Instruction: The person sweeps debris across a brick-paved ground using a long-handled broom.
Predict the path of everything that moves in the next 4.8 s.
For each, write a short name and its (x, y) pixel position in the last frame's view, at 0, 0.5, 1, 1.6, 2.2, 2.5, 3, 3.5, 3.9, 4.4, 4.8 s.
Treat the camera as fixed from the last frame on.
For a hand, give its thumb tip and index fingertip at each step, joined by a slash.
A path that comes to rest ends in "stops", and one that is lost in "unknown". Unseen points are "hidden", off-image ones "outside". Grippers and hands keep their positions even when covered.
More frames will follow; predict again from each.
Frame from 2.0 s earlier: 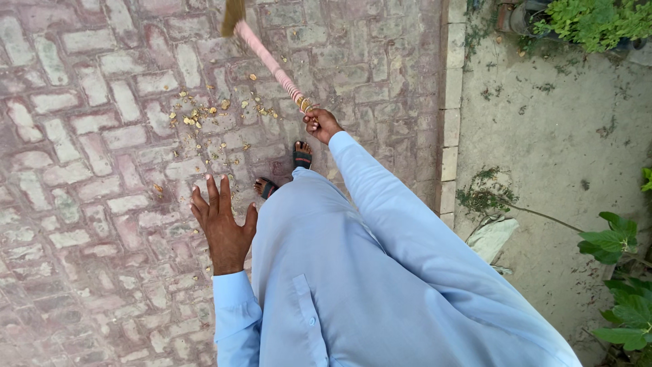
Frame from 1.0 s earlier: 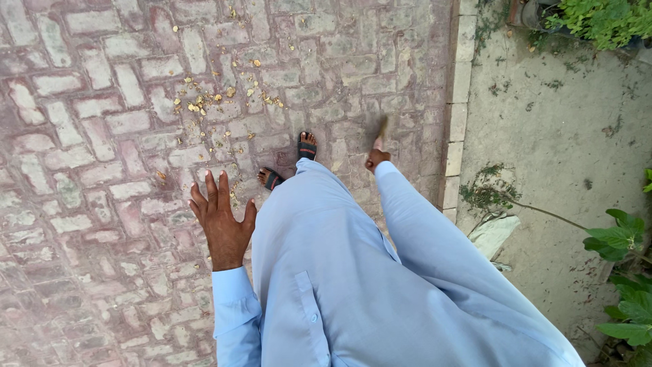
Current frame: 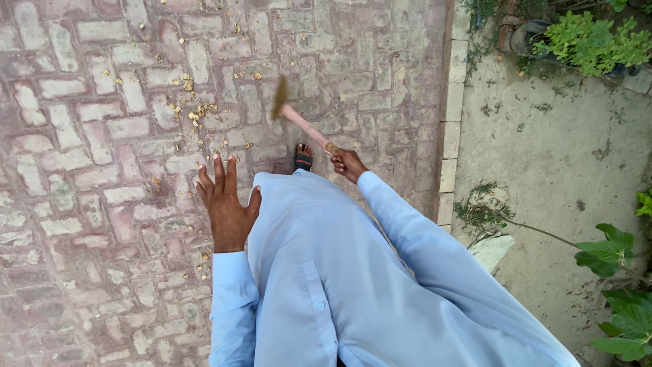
straw broom with pink handle: (296, 118) (374, 153) (324, 95) outside (393, 46) (409, 49) outside outside (398, 21) outside outside
left hand: (258, 189)/(232, 158) (259, 154)/(238, 118) (200, 104)/(173, 58) (178, 53)/outside outside outside (270, 1)/outside outside outside outside outside
right hand: (334, 151)/(336, 155) (381, 167)/(379, 168) (302, 111)/(304, 112) (273, 59)/(273, 61) (383, 79)/(385, 82) (403, 58)/(405, 62) (310, 12)/(313, 13) (356, 32)/(357, 37) (398, 45)/(397, 48) outside outside

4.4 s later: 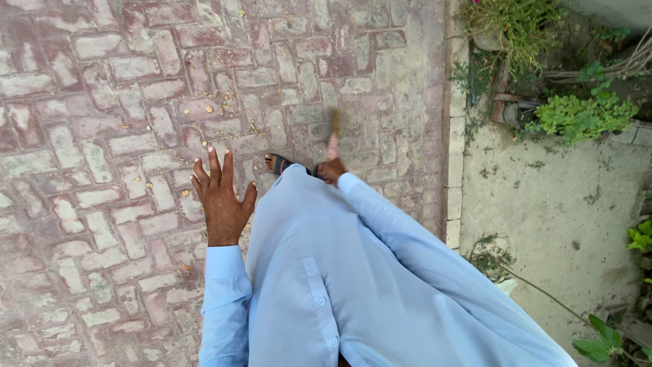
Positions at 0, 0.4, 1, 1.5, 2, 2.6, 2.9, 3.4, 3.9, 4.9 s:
straw broom with pink handle: (333, 138) (233, 134) (334, 99) (390, 78) (264, 78) (325, 54) (378, 37) (309, 1) outside outside
left hand: (254, 185)/(229, 152) (238, 171)/(210, 137) (263, 140)/(236, 105) (261, 136)/(226, 104) (275, 131)/(238, 104) (299, 88)/(269, 54) (276, 51)/(248, 8) (198, 16)/outside outside outside
right hand: (315, 162)/(318, 167) (279, 152)/(284, 154) (362, 127)/(366, 134) (385, 95)/(391, 97) (304, 100)/(304, 101) (362, 81)/(363, 87) (387, 60)/(389, 64) (297, 35)/(304, 37) (275, 3)/(281, 5) outside

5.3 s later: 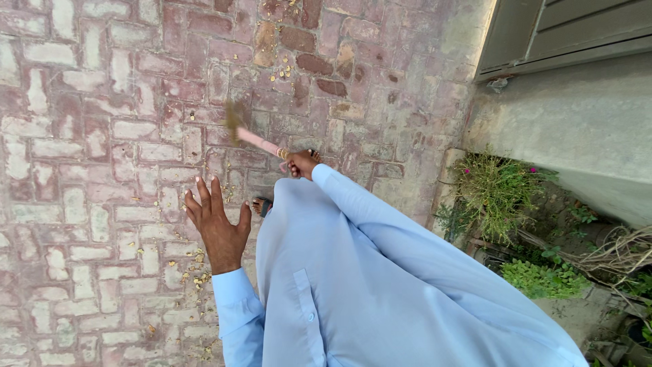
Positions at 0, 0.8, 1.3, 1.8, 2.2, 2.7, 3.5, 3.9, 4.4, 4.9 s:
straw broom with pink handle: (253, 139) (360, 133) (356, 98) (196, 65) (238, 52) (369, 38) (256, 8) outside (383, 18) outside
left hand: (246, 204)/(215, 179) (273, 155)/(251, 120) (220, 105)/(196, 59) (184, 81)/(152, 33) (205, 63)/(177, 13) (209, 24)/outside (224, 8)/outside outside outside outside
right hand: (284, 159)/(286, 161) (363, 162)/(364, 168) (343, 108)/(348, 113) (262, 93)/(266, 94) (298, 82)/(298, 86) (362, 55)/(366, 59) (267, 27)/(270, 29) (351, 20)/(344, 25) (369, 39)/(374, 43) (278, 8)/(284, 12)

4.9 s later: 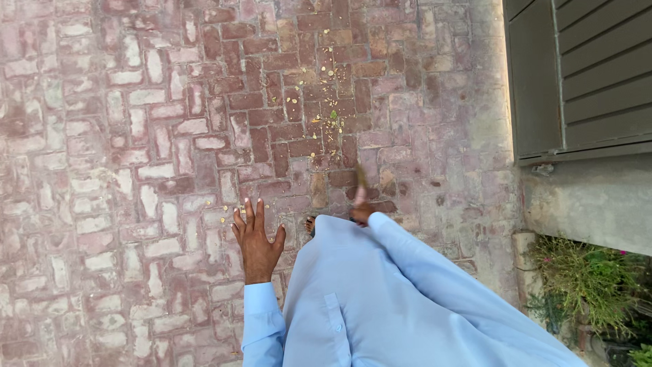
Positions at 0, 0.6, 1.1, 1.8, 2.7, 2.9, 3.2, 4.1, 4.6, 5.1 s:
straw broom with pink handle: (361, 191) (299, 192) (394, 168) (354, 143) (363, 120) (402, 111) (425, 115) (287, 118) (362, 94) (390, 82)
left hand: (283, 227)/(261, 200) (281, 205)/(264, 172) (282, 188)/(267, 156) (295, 163)/(274, 136) (320, 140)/(303, 108) (318, 140)/(301, 108) (306, 137)/(289, 105) (264, 111)/(247, 78) (276, 90)/(262, 55) (286, 85)/(266, 54)
right hand: (347, 212)/(353, 214) (357, 200)/(359, 205) (398, 186)/(399, 189) (338, 167)/(344, 169) (399, 140)/(405, 142) (414, 133)/(417, 135) (422, 130)/(425, 132) (335, 123)/(332, 125) (381, 119)/(381, 121) (390, 88)/(391, 97)

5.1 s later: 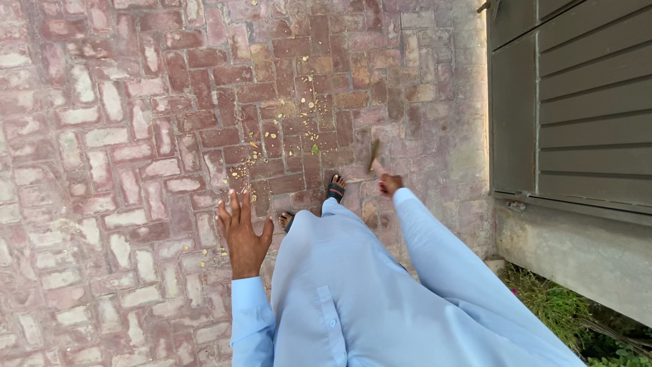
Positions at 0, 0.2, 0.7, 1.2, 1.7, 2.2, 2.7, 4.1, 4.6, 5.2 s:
straw broom with pink handle: (376, 164) (349, 159) (299, 164) (386, 142) (385, 126) (256, 119) (306, 102) (269, 73) (359, 50) (356, 36)
left hand: (270, 220)/(246, 191) (276, 216)/(251, 189) (303, 191)/(279, 161) (318, 167)/(301, 135) (280, 142)/(262, 106) (249, 122)/(230, 85) (253, 102)/(237, 61) (283, 78)/(256, 45) (299, 54)/(276, 17) (240, 29)/outside
right hand: (376, 170)/(378, 180) (331, 182)/(337, 188) (353, 163)/(356, 169) (392, 166)/(395, 170) (371, 139)/(373, 144) (294, 135)/(298, 136) (340, 128)/(345, 132) (318, 77)/(323, 78) (382, 71)/(386, 76) (347, 46)/(353, 50)

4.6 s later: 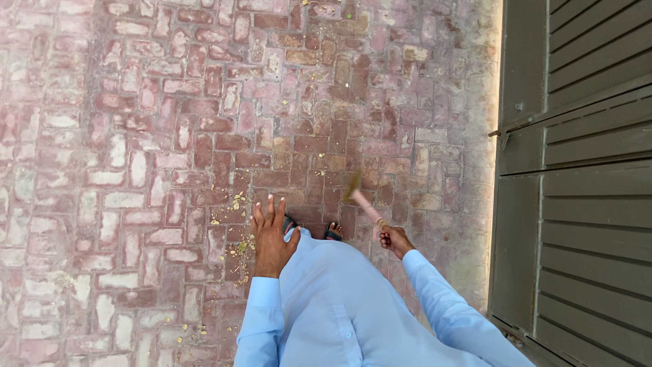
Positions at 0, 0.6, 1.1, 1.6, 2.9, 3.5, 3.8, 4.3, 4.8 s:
straw broom with pink handle: (362, 201) (362, 181) (249, 148) (313, 138) (250, 86) (372, 90) (387, 88) (264, 57) (250, 39)
left hand: (297, 229)/(282, 198) (249, 202)/(232, 170) (220, 180)/(202, 147) (232, 145)/(220, 110) (261, 78)/(241, 45) (279, 64)/(263, 33) (268, 49)/(253, 17) (224, 26)/outside (220, 3)/outside
right hand: (379, 225)/(382, 231) (353, 188)/(357, 192) (291, 166)/(293, 168) (335, 161)/(337, 165) (305, 99)/(306, 103) (367, 110)/(368, 112) (379, 99)/(381, 102) (273, 84)/(276, 86) (305, 56)/(304, 59)

